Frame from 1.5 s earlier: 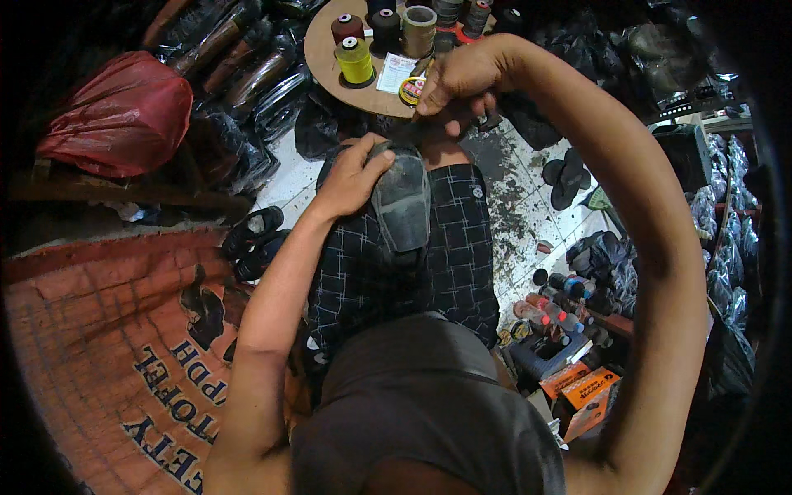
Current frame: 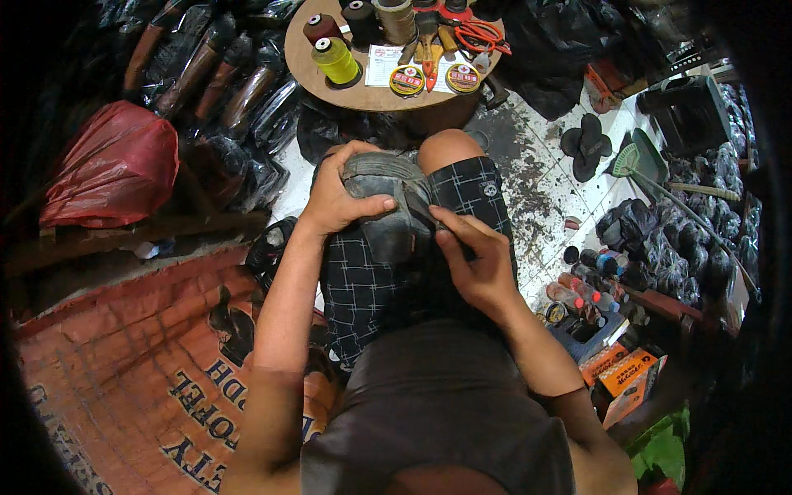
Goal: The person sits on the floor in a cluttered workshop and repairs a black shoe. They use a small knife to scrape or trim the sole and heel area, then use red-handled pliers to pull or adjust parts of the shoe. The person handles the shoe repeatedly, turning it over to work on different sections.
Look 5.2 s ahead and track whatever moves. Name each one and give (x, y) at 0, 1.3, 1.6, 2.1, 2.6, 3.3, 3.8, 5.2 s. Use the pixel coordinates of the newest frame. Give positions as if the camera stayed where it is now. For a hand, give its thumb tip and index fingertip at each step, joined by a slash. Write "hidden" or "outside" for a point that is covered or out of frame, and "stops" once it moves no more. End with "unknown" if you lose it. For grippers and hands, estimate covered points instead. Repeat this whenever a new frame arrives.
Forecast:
cobbler's knife with dark brown handle: (436, 220) (444, 189) (433, 182) (469, 206) (430, 216) (441, 196) (434, 190) (516, 188)
left hand: (393, 205)/(382, 159) (397, 187)/(374, 153) (396, 188)/(374, 152) (374, 192)/(358, 151) (382, 202)/(365, 154) (395, 183)/(374, 141) (395, 178)/(370, 141) (393, 197)/(364, 146)
right hand: (441, 234)/(434, 209) (436, 191)/(428, 178) (441, 186)/(424, 189) (479, 225)/(468, 195) (441, 231)/(427, 203) (438, 209)/(430, 181) (440, 192)/(432, 176) (534, 190)/(510, 168)

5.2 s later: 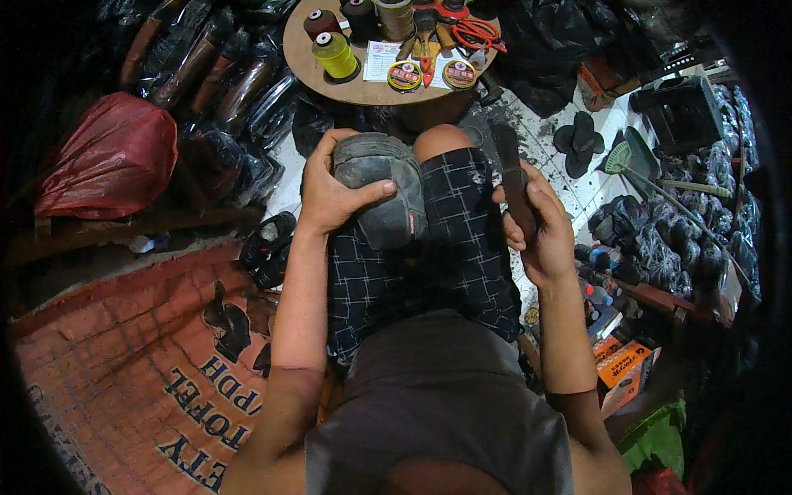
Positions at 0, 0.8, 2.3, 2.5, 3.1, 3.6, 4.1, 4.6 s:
worn black shoe: (384, 192) (391, 135) stops
cobbler's knife with dark brown handle: (512, 179) (429, 133) (414, 104) (414, 107) (415, 102) (424, 106) (414, 108) (415, 103)
left hand: (392, 187)/(363, 138) (388, 110)/(357, 88) (397, 110)/(363, 78) (397, 110)/(363, 79) (395, 109)/(361, 79) (395, 115)/(362, 81) stops
right hand: (530, 181)/(506, 160) (427, 139)/(425, 127) (412, 104)/(410, 96) (409, 107)/(410, 102) (415, 99)/(412, 100) (424, 109)/(423, 102) (413, 110)/(412, 104) (414, 101)/(413, 103)

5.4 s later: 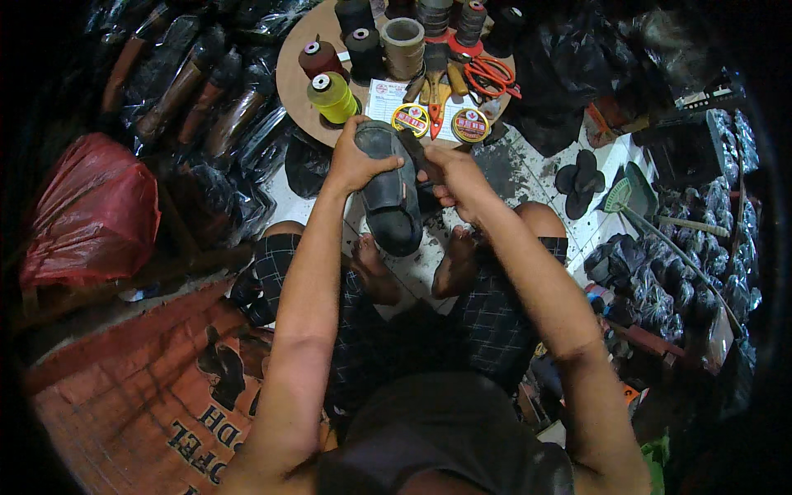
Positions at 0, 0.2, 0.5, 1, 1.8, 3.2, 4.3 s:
worn black shoe: (390, 188) (386, 191) (391, 195) (426, 268) (413, 273) (419, 272) (417, 267)
cobbler's knife with dark brown handle: (420, 158) (431, 172) (472, 188) (472, 203) (442, 197) (464, 280) (448, 244)
left hand: (402, 163)/(371, 121) (403, 170)/(373, 125) (406, 176)/(372, 131) (439, 269)/(421, 209) (403, 213)/(404, 207) (439, 273)/(406, 222) (431, 257)/(394, 220)
right hand: (424, 152)/(415, 155) (445, 164)/(432, 175) (463, 191)/(458, 200) (438, 250)/(453, 200) (420, 217)/(438, 199) (471, 297)/(471, 274) (458, 256)/(456, 246)

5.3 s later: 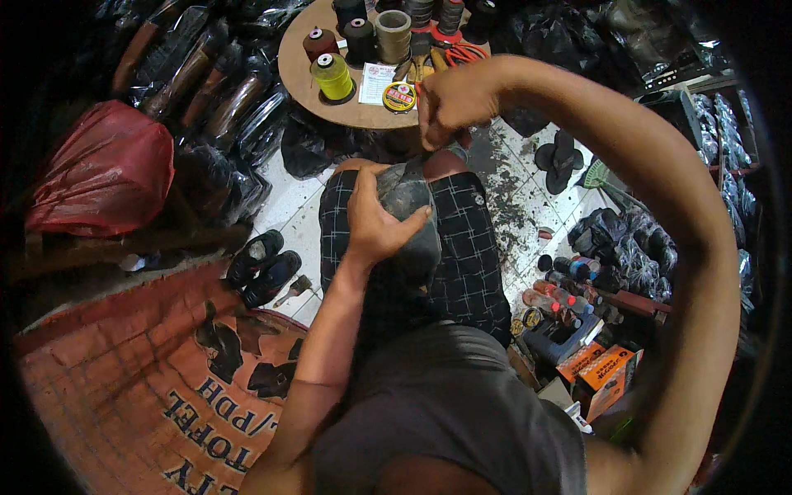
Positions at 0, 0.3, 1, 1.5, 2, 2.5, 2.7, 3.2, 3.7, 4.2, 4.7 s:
worn black shoe: (410, 223) (407, 221) (408, 214) (408, 215) (408, 220) (409, 219) (412, 215) (418, 210) stops
cobbler's knife with dark brown handle: (421, 151) (428, 164) (428, 173) (414, 144) (437, 205) (478, 229) (435, 226) (404, 199) (399, 176) (401, 190) (393, 180)
left hand: (423, 207)/(392, 170) (423, 206)/(388, 166) (426, 203)/(391, 171) (427, 206)/(392, 171) (431, 207)/(397, 171) (422, 217)/(389, 169) (428, 217)/(389, 171) (439, 197)/(391, 166) stops
right hand: (434, 147)/(434, 147) (439, 158)/(438, 155) (459, 182)/(451, 169) (437, 134)/(427, 132) (462, 209)/(458, 188) (521, 232)/(508, 207) (485, 230)/(464, 209) (463, 205)/(434, 180) (440, 163)/(438, 152) (455, 194)/(437, 171) (428, 151)/(429, 144)

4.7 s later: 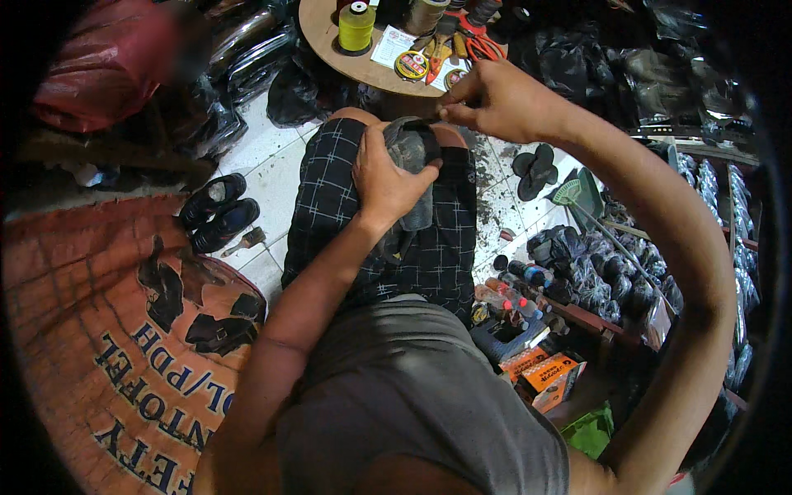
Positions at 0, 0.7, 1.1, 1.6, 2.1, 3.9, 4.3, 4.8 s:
worn black shoe: (413, 173) (405, 171) (398, 175) (385, 177) (388, 178) (389, 184) stops
cobbler's knife with dark brown handle: (433, 119) (439, 123) (566, 193) (482, 184) (496, 164) (430, 60) stops
red utility knife: hidden hidden hidden hidden hidden (490, 68) (501, 71) (543, 108)
left hand: (434, 163)/(394, 127) (430, 164)/(391, 124) (423, 166)/(390, 124) (403, 148)/(395, 132) (406, 129)/(398, 123) (388, 154)/(386, 127) (388, 147)/(384, 124) (343, 128)/(343, 115)
right hand: (444, 115)/(444, 111) (448, 138)/(445, 128) (563, 204)/(566, 188) (472, 192)/(481, 165) (491, 179)/(489, 162) (489, 77)/(498, 71) (507, 82)/(511, 79) (539, 126)/(540, 124)

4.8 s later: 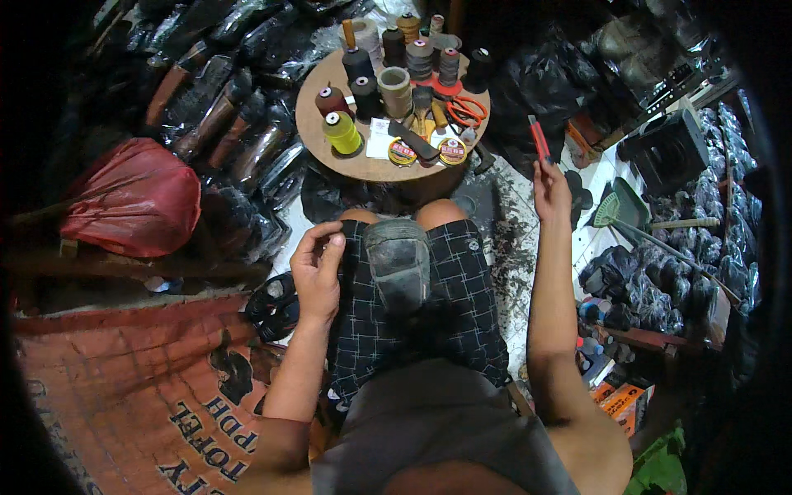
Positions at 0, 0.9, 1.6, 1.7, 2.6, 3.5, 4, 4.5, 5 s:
red utility knife: (540, 141) (373, 216) (384, 234) (389, 230) (433, 227) (469, 210) (486, 209) (491, 216) (490, 218)
left hand: (340, 237)/(340, 225) (351, 228)/(385, 196) (362, 240)/(401, 208) (368, 237)/(404, 205) (404, 244)/(422, 213) (391, 256)/(376, 212) (396, 240)/(394, 210) (395, 247)/(394, 216) (398, 223)/(393, 213)
right hand: (542, 162)/(543, 158) (385, 264)/(412, 249) (390, 280)/(410, 247) (395, 274)/(416, 243) (423, 250)/(452, 239) (478, 235)/(483, 222) (492, 234)/(495, 220) (494, 239)/(502, 233) (494, 242)/(500, 223)

